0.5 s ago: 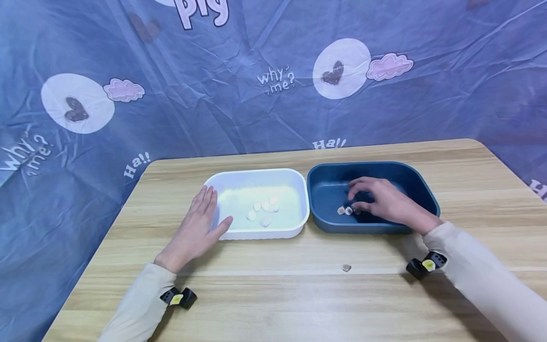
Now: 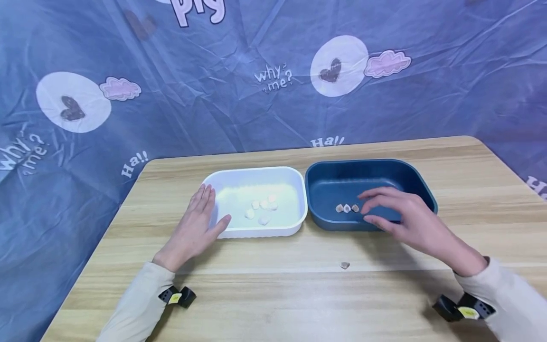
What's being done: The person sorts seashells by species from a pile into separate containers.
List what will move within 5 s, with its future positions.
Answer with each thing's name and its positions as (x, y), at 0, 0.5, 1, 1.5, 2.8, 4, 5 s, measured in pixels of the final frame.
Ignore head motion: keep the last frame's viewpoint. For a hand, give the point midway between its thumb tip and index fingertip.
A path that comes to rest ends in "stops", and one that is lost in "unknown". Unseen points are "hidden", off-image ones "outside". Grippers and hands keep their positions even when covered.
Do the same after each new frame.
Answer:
small gray-brown seashell: (345, 265) (345, 265) (345, 265) (345, 266) (344, 271) (349, 274) (363, 243)
right hand: (371, 220) (359, 261) (352, 269) (349, 272) (348, 276) (352, 284) (370, 250)

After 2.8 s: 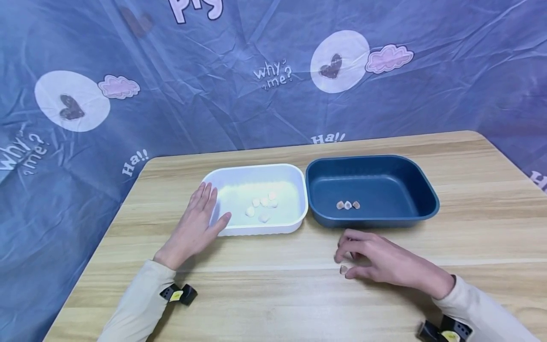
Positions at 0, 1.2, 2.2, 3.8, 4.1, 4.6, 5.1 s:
small gray-brown seashell: (344, 270) (349, 273) (363, 242) (362, 200) (359, 199) stops
right hand: (348, 275) (352, 282) (370, 249) (368, 202) stops

